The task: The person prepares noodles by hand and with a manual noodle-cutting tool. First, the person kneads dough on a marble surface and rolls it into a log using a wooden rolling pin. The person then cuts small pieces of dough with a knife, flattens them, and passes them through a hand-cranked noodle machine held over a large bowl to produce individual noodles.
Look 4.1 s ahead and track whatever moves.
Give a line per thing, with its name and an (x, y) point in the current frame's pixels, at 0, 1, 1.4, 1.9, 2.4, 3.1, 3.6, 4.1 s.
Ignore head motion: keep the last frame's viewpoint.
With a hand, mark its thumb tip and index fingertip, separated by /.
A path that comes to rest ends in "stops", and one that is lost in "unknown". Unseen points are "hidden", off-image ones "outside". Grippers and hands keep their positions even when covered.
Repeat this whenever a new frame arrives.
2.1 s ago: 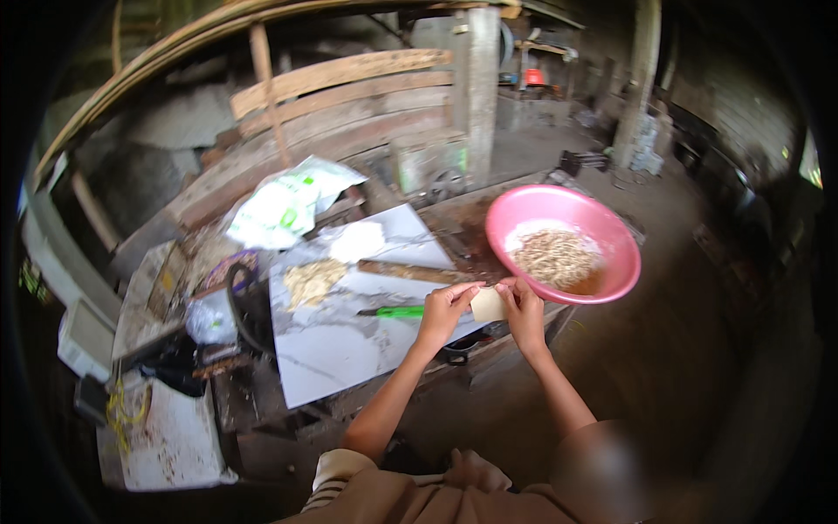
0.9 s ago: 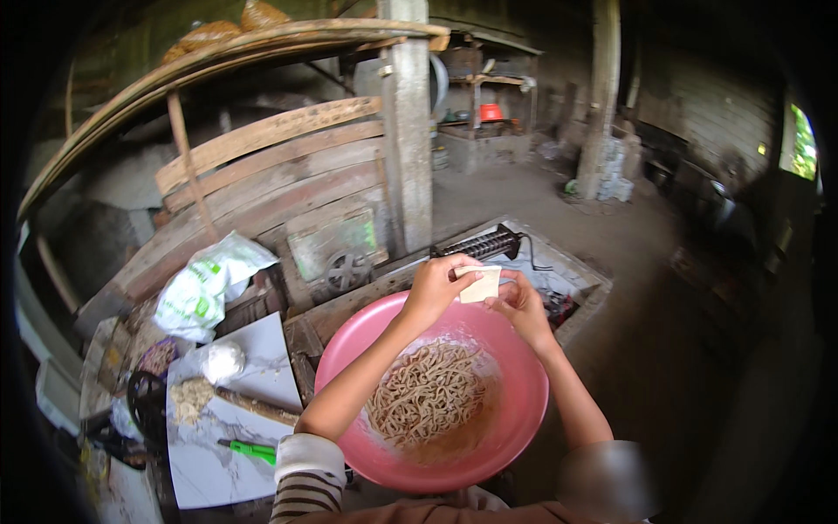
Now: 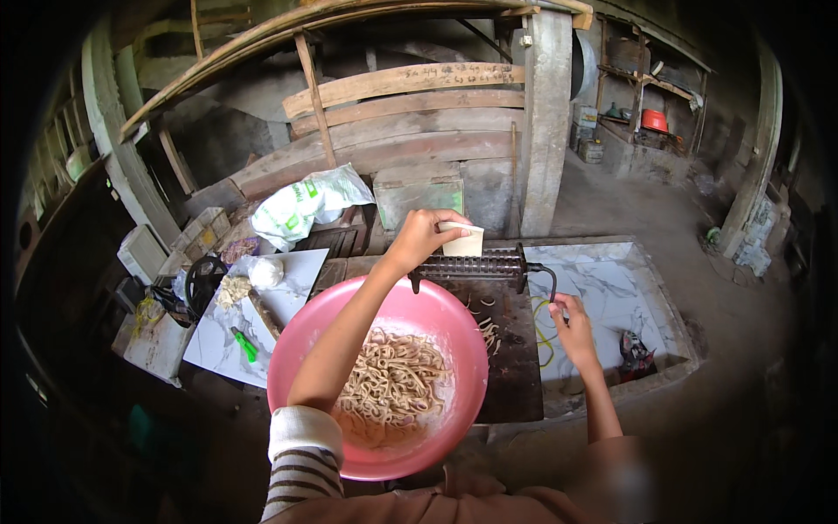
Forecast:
noodle cutter's metal crank handle: (553, 283) (563, 293) (569, 274) (567, 251) (560, 251) (564, 292) (575, 270) (568, 246)
left hand: (463, 233)/(465, 226) (466, 238)/(467, 233) (455, 225)/(454, 216) (454, 287)/(474, 277) (444, 272)/(463, 258) (446, 268)/(463, 252) stops
right hand: (555, 306)/(560, 297) (563, 332)/(573, 325) (595, 281)/(600, 277) (590, 200)/(596, 209) (560, 211)/(565, 213) (565, 330)/(574, 327) (604, 272)/(605, 269) (590, 199)/(594, 206)

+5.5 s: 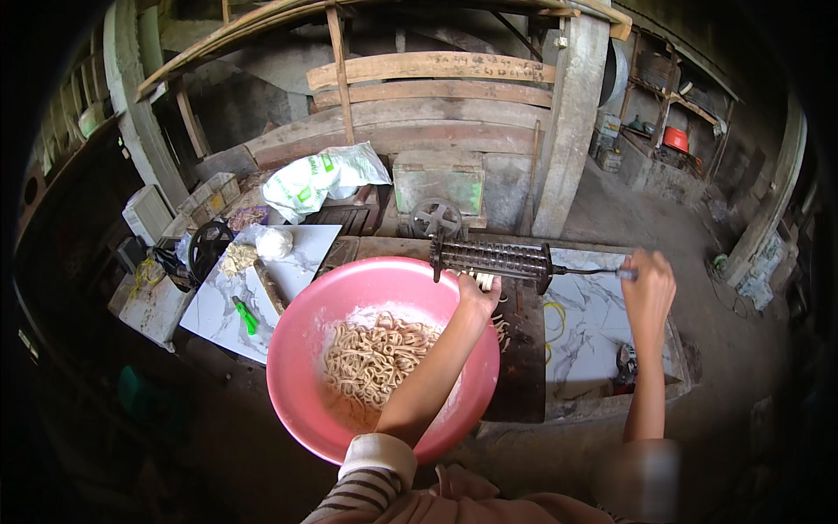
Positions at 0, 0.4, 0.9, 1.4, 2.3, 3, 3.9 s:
noodle cutter's metal crank handle: (600, 271) (596, 249) (592, 235) (592, 235) (592, 235) (592, 235) hidden
handful of cut noodles: (482, 280) (462, 305) (388, 325) (383, 319) (392, 312) hidden hidden
left hand: (467, 257)/(477, 251) (434, 283)/(457, 289) (371, 296)/(391, 308) (377, 306)/(385, 304) (386, 293)/(392, 288) (224, 393)/(237, 404) (245, 514)/(251, 521)
right hand: (630, 269)/(634, 267) (611, 216)/(617, 209) (429, 331)/(433, 312) (404, 315)/(405, 310) (404, 310)/(410, 303) (597, 460)/(597, 452) (357, 454)/(358, 460)

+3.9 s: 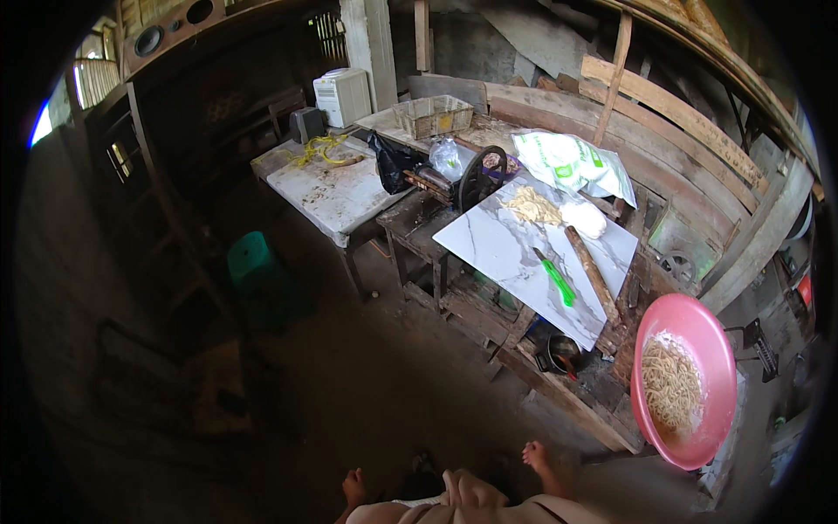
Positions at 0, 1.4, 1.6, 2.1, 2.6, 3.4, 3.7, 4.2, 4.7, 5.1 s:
small dough ball: hidden (527, 194) (532, 213) (538, 200) (549, 198) (553, 241) (552, 243) (551, 247) (569, 233) (543, 233)
left hand: (358, 466)/(357, 474) (498, 206)/(501, 197) (511, 215)/(515, 199) (530, 206)/(533, 187) (519, 182)/(525, 183) (556, 229)/(563, 229) (530, 216)/(536, 234) (551, 221)/(565, 233) (543, 190)/(554, 203) (518, 190)/(529, 197)
right hand: (527, 444)/(524, 451) (524, 201)/(532, 192) (524, 218)/(534, 206) (537, 196)/(541, 204) (563, 190)/(554, 192) (559, 237)/(574, 228) (563, 232)/(575, 228) (565, 227)/(559, 218) (559, 215)/(559, 211) (569, 215)/(548, 228)

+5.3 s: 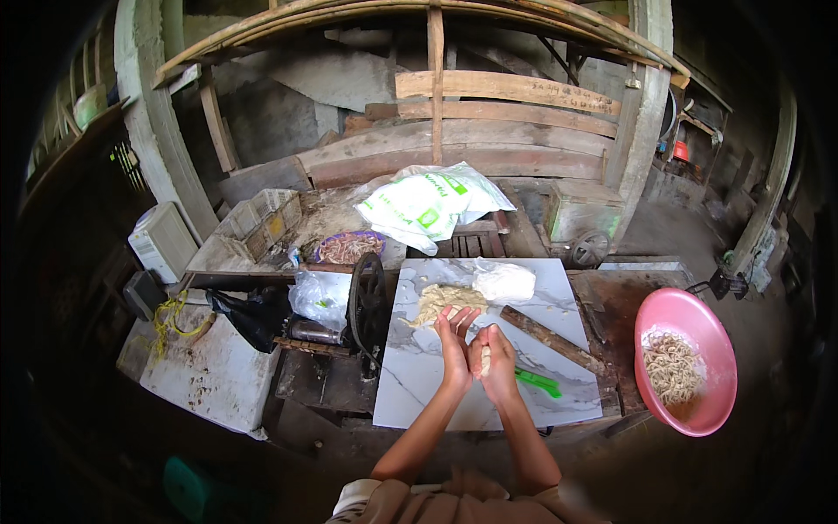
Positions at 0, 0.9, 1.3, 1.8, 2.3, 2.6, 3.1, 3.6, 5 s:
small dough ball: (484, 359) (478, 335) (473, 345) (484, 351) (495, 351) (479, 351) (483, 355) (486, 359) hidden
left hand: (438, 315)/(454, 305) (465, 301)/(486, 304) (449, 297)/(468, 290) (467, 310)/(465, 305) (470, 332)/(484, 323) (445, 313)/(472, 318) (457, 323)/(463, 315) (471, 334)/(475, 326) (433, 350)/(430, 341)
right hand: (498, 324)/(482, 344) (481, 318)/(474, 295) (483, 327)/(462, 309) (486, 330)/(475, 314) (481, 327)/(467, 308) (469, 341)/(467, 318) (471, 334)/(468, 310) (484, 330)/(477, 310) (465, 362)/(463, 343)

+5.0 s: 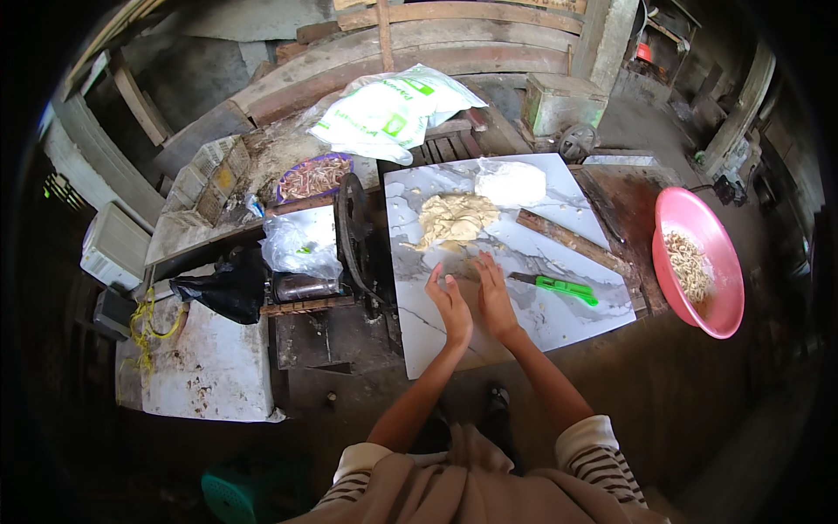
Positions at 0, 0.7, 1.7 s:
left hand: (448, 276)/(439, 265) (492, 272)/(493, 261) (559, 231)/(557, 214)
right hand: (485, 281)/(479, 260) (508, 281)/(520, 253) (559, 230)/(559, 214)

